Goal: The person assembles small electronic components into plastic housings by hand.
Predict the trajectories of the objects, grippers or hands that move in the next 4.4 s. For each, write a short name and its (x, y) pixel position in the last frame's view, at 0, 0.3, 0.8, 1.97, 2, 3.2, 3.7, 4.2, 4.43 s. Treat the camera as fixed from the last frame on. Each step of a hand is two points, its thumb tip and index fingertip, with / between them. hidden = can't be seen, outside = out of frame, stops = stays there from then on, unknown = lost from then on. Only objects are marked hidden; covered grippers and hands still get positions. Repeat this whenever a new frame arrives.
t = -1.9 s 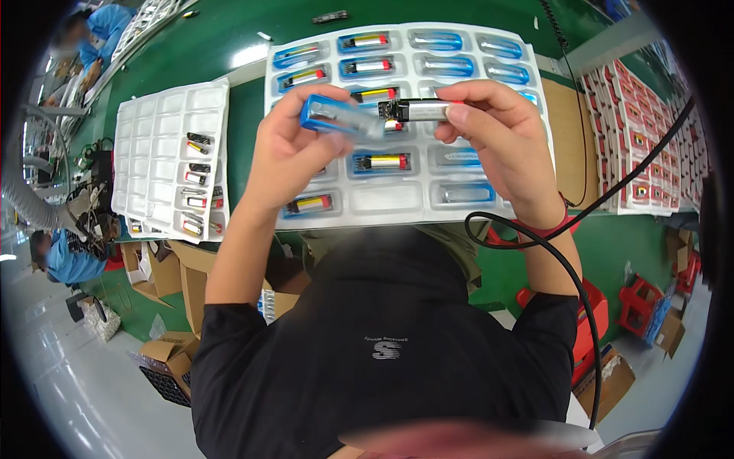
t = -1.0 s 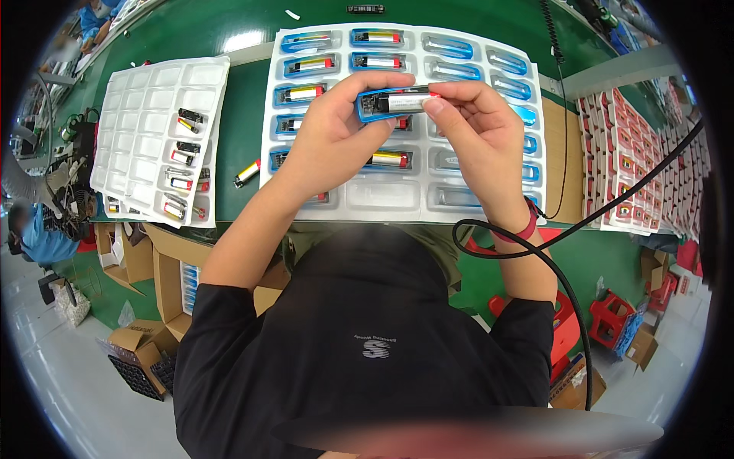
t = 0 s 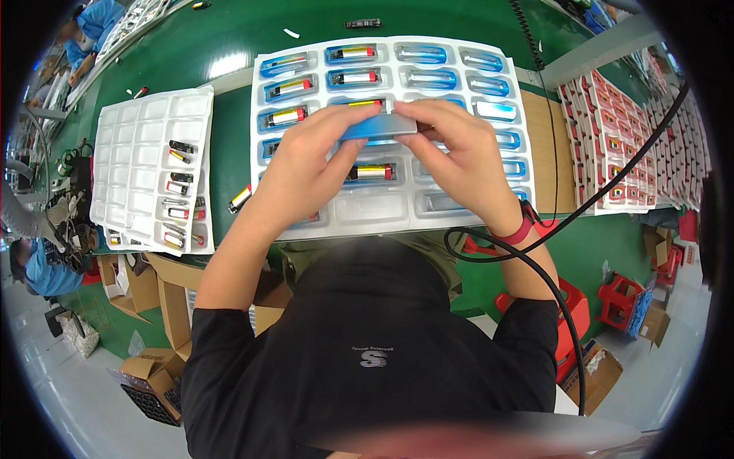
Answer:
blue translucent plastic housing: (378, 126) (384, 158) (387, 222) (373, 211) stops
blue translucent plastic housing: (421, 53) (421, 53) (421, 53) (421, 53) (421, 53) (429, 27) (434, 20) (456, 41) (439, 50)
battery module with red cap: (385, 141) (388, 174) (390, 220) (375, 211) stops
battery module with red cap: (364, 23) (364, 23) (380, 19) (477, 29) (480, 27) (439, 22) (439, 34) (440, 44) (440, 48)
battery module with red cap: (241, 199) (241, 199) (241, 199) (241, 199) (241, 199) (241, 199) (241, 199) (241, 199) (263, 173)
left hand: (357, 141)/(376, 109) (357, 171)/(377, 142) (367, 222)/(379, 204) (433, 53)/(435, 37) (433, 54)/(435, 38) (434, 37)/(429, 12) (438, 30)/(441, 11) (428, 63)/(436, 33) (233, 148)/(244, 115)
right hand: (410, 135)/(402, 105) (413, 167)/(405, 144) (404, 38)/(403, 29) (475, 44)/(469, 36) (481, 35)/(474, 28) (462, 22)/(460, 13) (457, 25)/(452, 6) (465, 45)/(457, 28) (461, 46)/(458, 43)

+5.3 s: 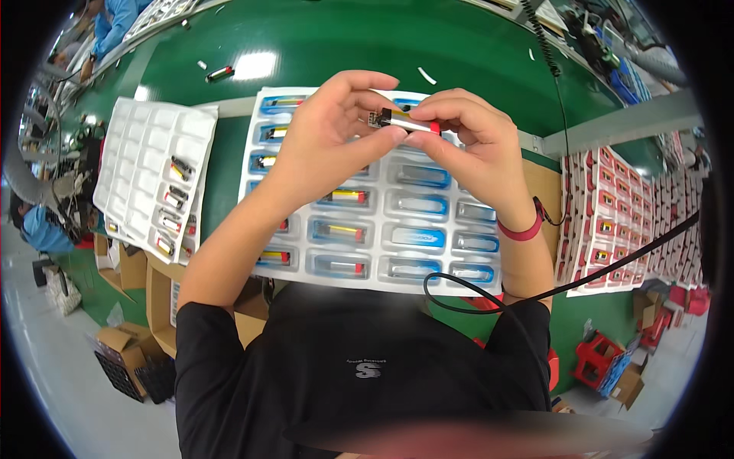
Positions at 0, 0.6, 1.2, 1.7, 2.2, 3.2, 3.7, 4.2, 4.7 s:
battery module with red cap: (405, 122) (432, 107) (420, 110) (421, 110) (418, 110) (421, 110) (427, 119) (415, 119) (430, 115)
left hand: (400, 139)/(396, 91) (418, 119)/(424, 90) (414, 127)/(422, 100) (410, 125)/(419, 96) (410, 121)/(421, 98) (405, 114)/(415, 93) (408, 132)/(417, 95) (401, 132)/(411, 99) (407, 121)/(411, 79)
right hand: (412, 144)/(411, 117) (438, 123)/(440, 101) (435, 126)/(435, 111) (434, 124)/(436, 111) (435, 126)/(432, 104) (437, 120)/(430, 102) (438, 127)/(436, 106) (435, 132)/(428, 114) (437, 126)/(436, 97)

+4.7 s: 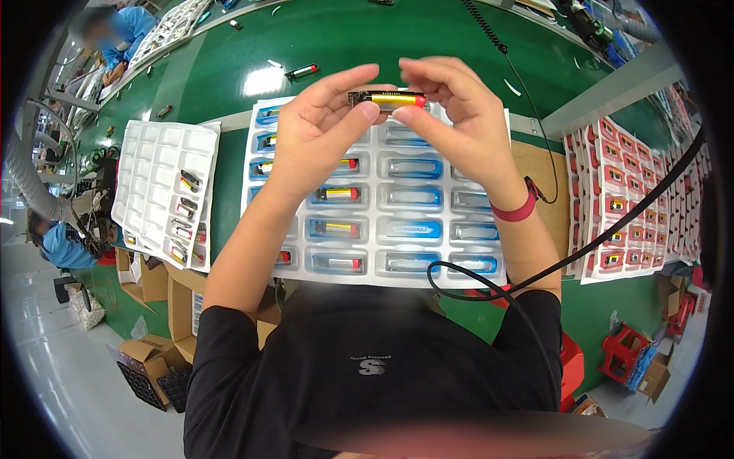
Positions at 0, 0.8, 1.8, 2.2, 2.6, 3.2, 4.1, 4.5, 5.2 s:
blue translucent plastic housing: (407, 137) (407, 137) (403, 84) (404, 83) (405, 86) (413, 88) (390, 98) (402, 100) (409, 136)
battery module with red cap: (388, 100) (406, 69) (407, 82) (406, 83) (406, 87) (401, 88) (391, 89) (402, 85) (410, 137)
left hand: (374, 111)/(376, 71) (403, 78)/(404, 52) (401, 102)/(406, 67) (406, 102)/(412, 66) (406, 95)/(414, 68) (390, 96)/(408, 70) (369, 106)/(349, 48) (371, 96)/(373, 57) (408, 72)/(407, 59)
right hand: (405, 112)/(398, 83) (432, 82)/(422, 60) (436, 79)/(438, 68) (431, 79)/(431, 67) (429, 79)/(427, 62) (439, 95)/(431, 72) (429, 110)/(419, 85) (436, 107)/(435, 80) (467, 63)/(466, 62)

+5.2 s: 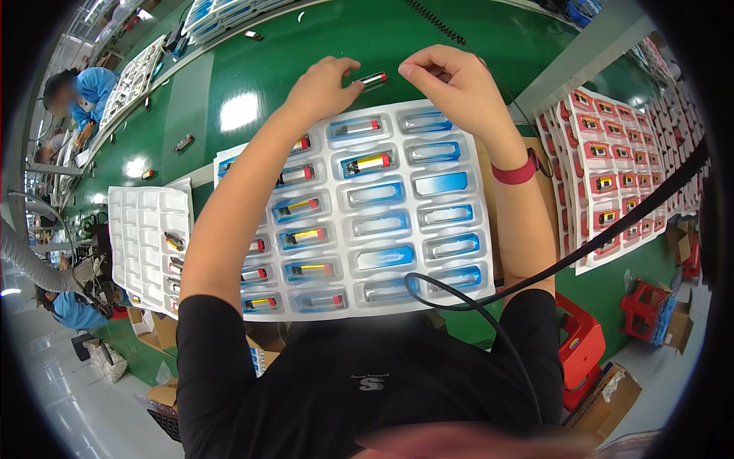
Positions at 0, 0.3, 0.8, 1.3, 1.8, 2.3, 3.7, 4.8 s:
blue translucent plastic housing: (374, 193) (374, 193) (374, 193) (374, 193) (323, 121) (336, 114) (358, 197) (373, 192)
battery module with red cap: (370, 80) (375, 71) (359, 102) (381, 88) (351, 103) (340, 111) (360, 196) (373, 192)
battery module with red cap: (183, 142) (183, 142) (183, 142) (183, 142) (183, 142) (183, 142) (183, 142) (353, 136)
left hand: (356, 90)/(353, 75) (367, 87)/(364, 76) (340, 126)/(342, 102) (368, 175)/(367, 149) (322, 146)/(319, 109) (338, 135)/(335, 93) (249, 117)/(250, 95) (343, 163)/(340, 123)
right hand: (406, 71)/(406, 69) (405, 70)/(407, 53) (382, 84)/(375, 76) (400, 83)/(389, 69) (388, 93)/(375, 79) (365, 105)/(364, 89) (381, 180)/(378, 174) (369, 114)/(364, 101)

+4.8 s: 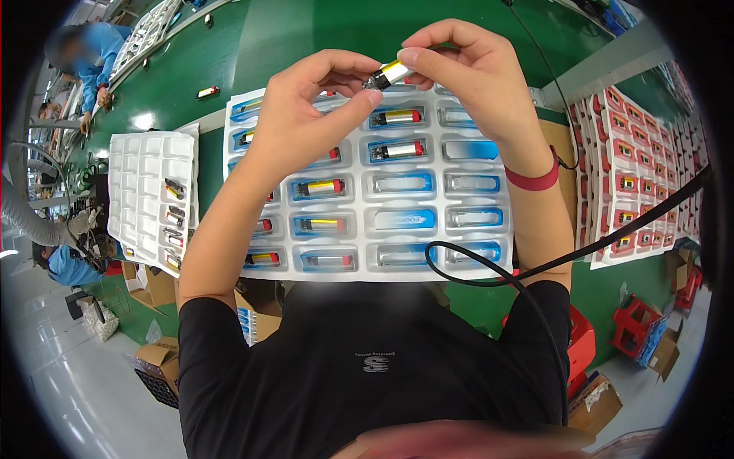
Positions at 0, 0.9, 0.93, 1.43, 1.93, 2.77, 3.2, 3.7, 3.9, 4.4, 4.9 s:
blue translucent plastic housing: (401, 184) (336, 75) (341, 77) (358, 64) (354, 71) (371, 67) (389, 171) (396, 184) stops
battery module with red cap: (390, 75) (377, 62) (374, 65) (359, 60) hidden hidden (388, 170) (397, 184) stops
battery module with red cap: (208, 92) (208, 92) (208, 92) (208, 92) (208, 92) (208, 92) (208, 92) (296, 50) (336, 74) (362, 99) (418, 97)
left hand: (373, 105)/(375, 64) (332, 106)/(318, 64) (334, 103)/(319, 62) (364, 95)/(366, 39) (333, 92)/(352, 53) (351, 83)/(367, 49) (272, 68)/(279, 45) (305, 64)/(310, 45) (359, 102)/(370, 63) (345, 117)/(364, 84) (371, 130)/(374, 103)
right hand: (409, 56)/(403, 45) (418, 60)/(411, 38) (412, 62)/(408, 42) (395, 60)/(397, 41) (389, 75)/(380, 41) (406, 68)/(389, 37) (415, 147)/(414, 140) (391, 108)/(390, 89) (392, 77)/(382, 56) (401, 81)/(389, 72) (427, 72)/(422, 59)

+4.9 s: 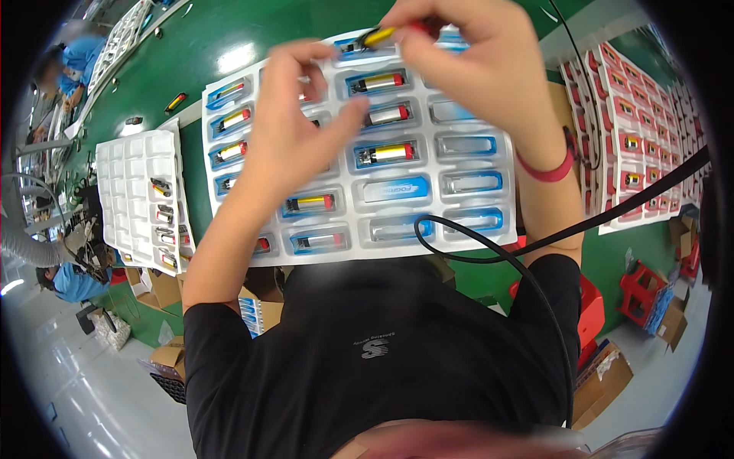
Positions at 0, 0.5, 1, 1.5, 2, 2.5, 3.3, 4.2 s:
blue translucent plastic housing: (393, 189) (359, 166) (316, 138) (339, 54) (346, 48) (349, 87) (387, 201) (386, 203)
battery module with red cap: (392, 34) (365, 14) (336, 34) (318, 54) (329, 51) (359, 123) (388, 202) (387, 203)
battery module with red cap: (175, 102) (175, 102) (175, 102) (175, 102) (175, 102) (175, 102) (234, 67) (388, 103)
left hand: (356, 101)/(356, 72) (399, 210)/(412, 196) (301, 160)/(301, 120) (324, 91)/(331, 33) (337, 73)/(345, 31) (329, 112)/(348, 71) (232, 69)/(236, 66) (368, 107)/(382, 81)
right hand: (412, 31)/(405, 19) (432, 12)/outside (410, 29)/(397, 12) (383, 43)/(376, 22) (380, 41)/(371, 8) (388, 90)/(364, 64) (410, 194)/(407, 182) (427, 95)/(418, 78)

